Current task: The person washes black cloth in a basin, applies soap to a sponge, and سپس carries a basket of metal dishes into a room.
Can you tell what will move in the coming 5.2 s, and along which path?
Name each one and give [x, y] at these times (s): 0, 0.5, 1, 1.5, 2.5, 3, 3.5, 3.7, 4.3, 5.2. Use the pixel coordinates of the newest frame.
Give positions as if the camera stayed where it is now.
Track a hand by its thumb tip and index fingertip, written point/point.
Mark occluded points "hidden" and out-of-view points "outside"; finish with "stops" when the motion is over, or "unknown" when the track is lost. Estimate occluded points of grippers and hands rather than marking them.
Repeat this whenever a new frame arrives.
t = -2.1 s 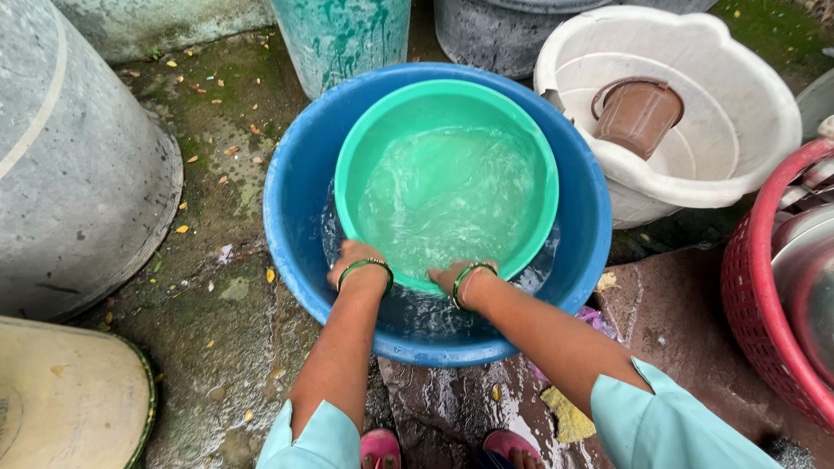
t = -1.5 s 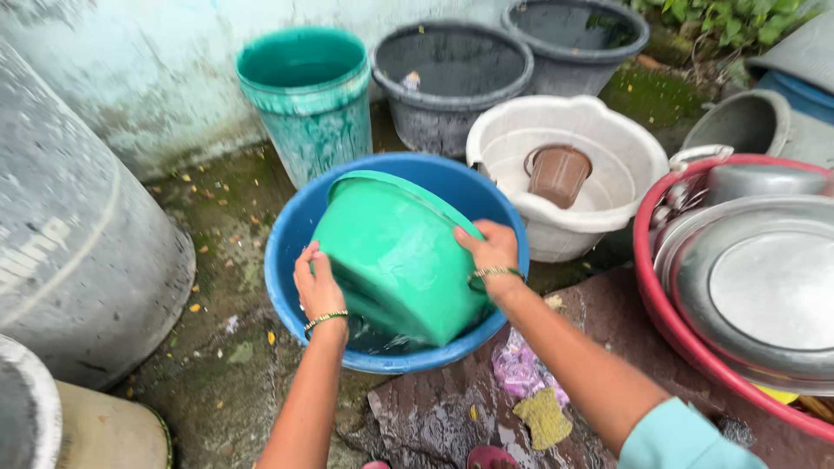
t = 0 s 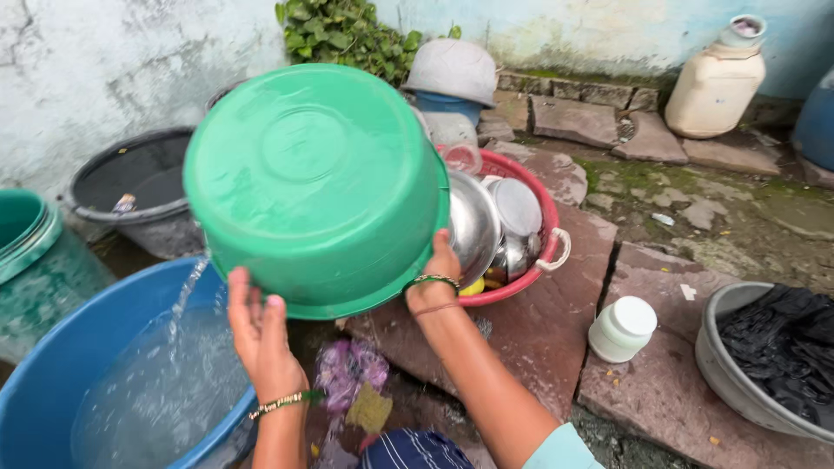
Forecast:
green plastic basin: [317, 189] [501, 158] [608, 176] outside outside outside outside outside hidden hidden
small grey basin: [771, 362] [771, 362] [771, 362] [771, 362] [771, 362] outside outside outside outside outside
black cloth: [782, 349] [782, 349] [782, 349] [782, 349] [782, 349] [782, 349] [782, 349] [782, 349] [782, 349] outside
left hand: [253, 301]/[216, 286] [496, 250]/[476, 207] [492, 254]/[486, 223] [558, 311]/[581, 287] outside outside/[706, 466] outside outside outside outside
right hand: [444, 233]/[426, 230] [552, 204]/[533, 193] [549, 195]/[548, 196] [629, 313]/[639, 308] outside outside outside outside outside outside

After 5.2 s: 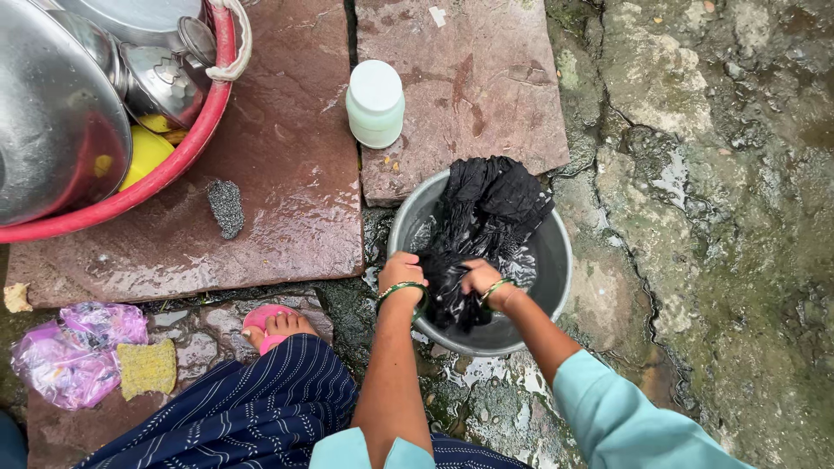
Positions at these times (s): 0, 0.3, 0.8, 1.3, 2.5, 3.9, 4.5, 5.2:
black cloth: [480, 234] [476, 235] [486, 232] [467, 270] [469, 260] outside outside outside
left hand: [414, 269]/[416, 259] [420, 280]/[428, 262] [423, 283]/[417, 260] [418, 280]/[417, 265] [426, 289]/[427, 273] outside outside outside
right hand: [465, 285]/[459, 281] [481, 246]/[478, 236] [450, 275]/[458, 232] [448, 303]/[457, 287] [461, 291]/[461, 269] outside outside outside

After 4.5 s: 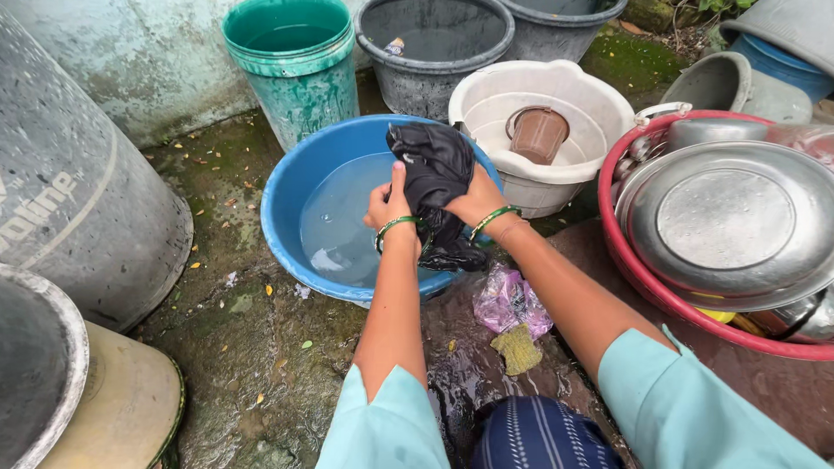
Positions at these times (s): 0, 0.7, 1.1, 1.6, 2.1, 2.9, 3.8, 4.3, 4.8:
black cloth: [435, 189] [438, 239] stops
purple plastic bag: [511, 301] [511, 301] [526, 307] [512, 311] [534, 338] [527, 348] [508, 348] [511, 354] [524, 351]
small beige soap piece: [538, 277] [538, 277] [538, 277] [538, 277] [538, 277] hidden [525, 344] [525, 351] [519, 344]
left hand: [399, 164]/[402, 185] [504, 263]/[510, 257] [529, 339]/[518, 315] [503, 312]/[495, 321] [530, 315]/[539, 329] [522, 325]/[527, 326] [500, 338]/[494, 328] [502, 344]/[494, 344] [495, 336]/[485, 331]
right hand: [430, 198]/[442, 155] [543, 300]/[532, 285] [551, 350]/[545, 333] [533, 334]/[529, 324] [544, 326]/[535, 333] [577, 296]/[565, 273] [532, 339]/[534, 335] [529, 340]/[539, 339] [558, 359]/[561, 353]

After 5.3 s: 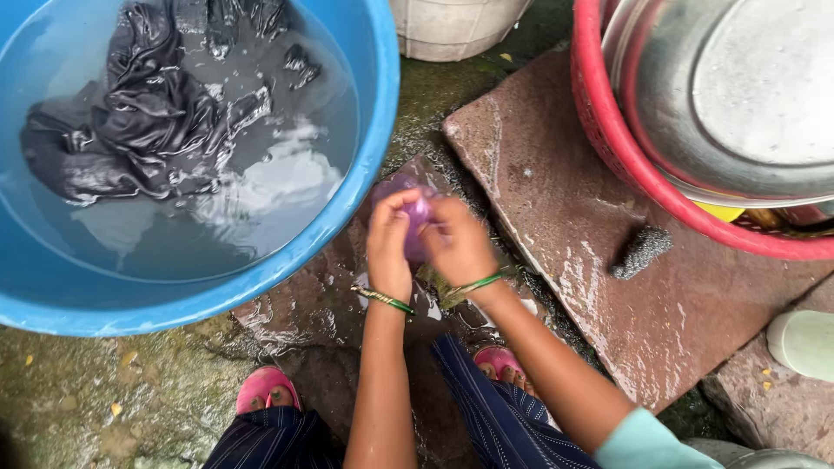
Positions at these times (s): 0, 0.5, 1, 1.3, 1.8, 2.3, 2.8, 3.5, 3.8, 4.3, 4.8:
purple plastic bag: [410, 219] [405, 218] [343, 208] stops
yellow scouring sponge: [443, 289] [443, 289] [491, 242] [482, 220] hidden hidden hidden hidden [321, 154] [564, 289] outside
steel wool scrubber: [641, 251] [641, 251] [638, 225] [525, 233] [395, 223] [203, 209] outside [52, 119] [229, 46] hidden outside
left hand: [395, 219]/[411, 200] [414, 251]/[413, 230] [488, 244]/[469, 231] [481, 216]/[470, 184] [225, 237]/[216, 237] [208, 232]/[204, 227] [203, 226]/[199, 220] [233, 29]/[234, 55] [277, 42]/[262, 31] [437, 123]/[350, 66] outside
right hand: [429, 235]/[425, 225] [447, 285]/[459, 245] [580, 231]/[638, 213] [511, 247]/[516, 205] [252, 201]/[216, 218] [292, 219]/[279, 217] [200, 210]/[180, 186] outside/[268, 25] [277, 36]/[358, 22] [503, 168]/[471, 120] outside

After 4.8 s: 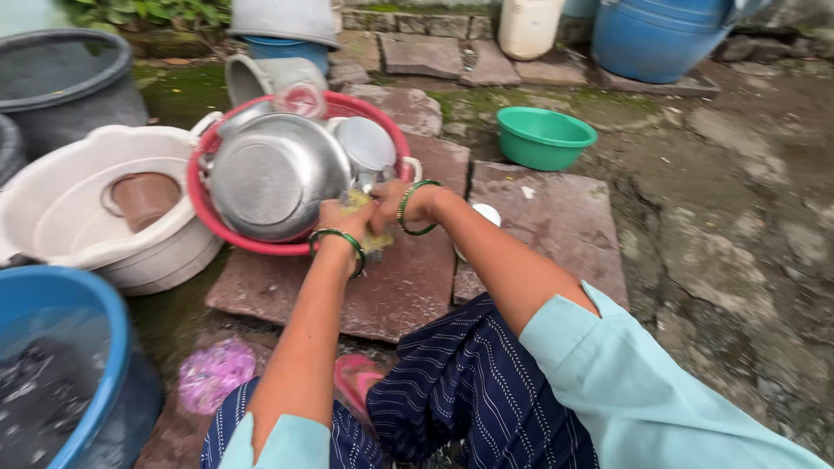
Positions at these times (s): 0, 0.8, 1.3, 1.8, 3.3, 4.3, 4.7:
yellow scouring sponge: [365, 221] [474, 266] [470, 268] [464, 273] outside outside outside
steel wool scrubber: [349, 264] [475, 256] [470, 260] [466, 263] outside outside outside
pale green jar with white lid: [482, 219] [512, 251] [511, 250] [526, 243] outside outside outside
left hand: [377, 204]/[368, 204] [481, 276]/[469, 248] [473, 276]/[463, 253] [470, 279]/[461, 255] outside outside outside
right hand: [379, 232]/[382, 218] [508, 264]/[508, 234] [510, 260]/[513, 233] [508, 243]/[538, 212] outside outside outside

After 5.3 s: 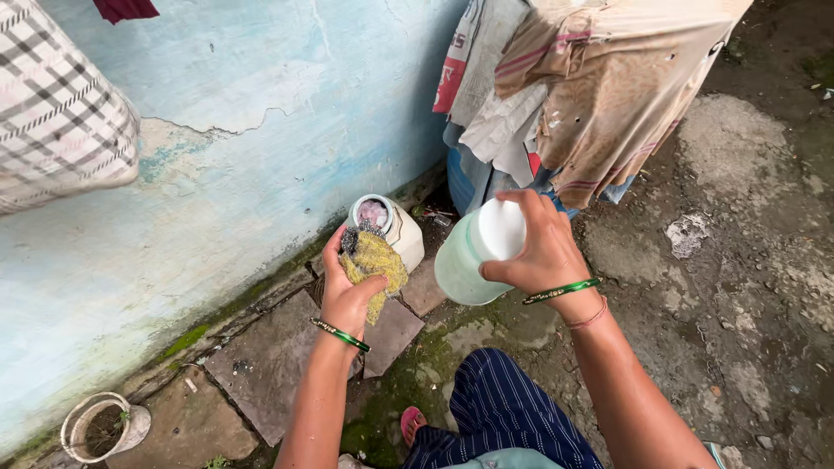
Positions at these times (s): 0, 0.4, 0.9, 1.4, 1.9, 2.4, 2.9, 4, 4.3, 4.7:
yellow scouring sponge: [374, 270] [387, 174] outside outside hidden hidden hidden hidden hidden hidden
steel wool scrubber: [354, 240] [377, 145] outside hidden hidden hidden hidden hidden hidden hidden
pale green jar with white lid: [481, 253] [462, 151] outside outside outside outside hidden hidden hidden hidden
left hand: [383, 272]/[346, 222] [400, 181]/[363, 131] outside outside outside outside [367, 282]/[352, 278] outside outside outside
right hand: [486, 268]/[501, 194] [468, 158]/[476, 99] outside outside outside outside [339, 265]/[322, 269] outside outside outside

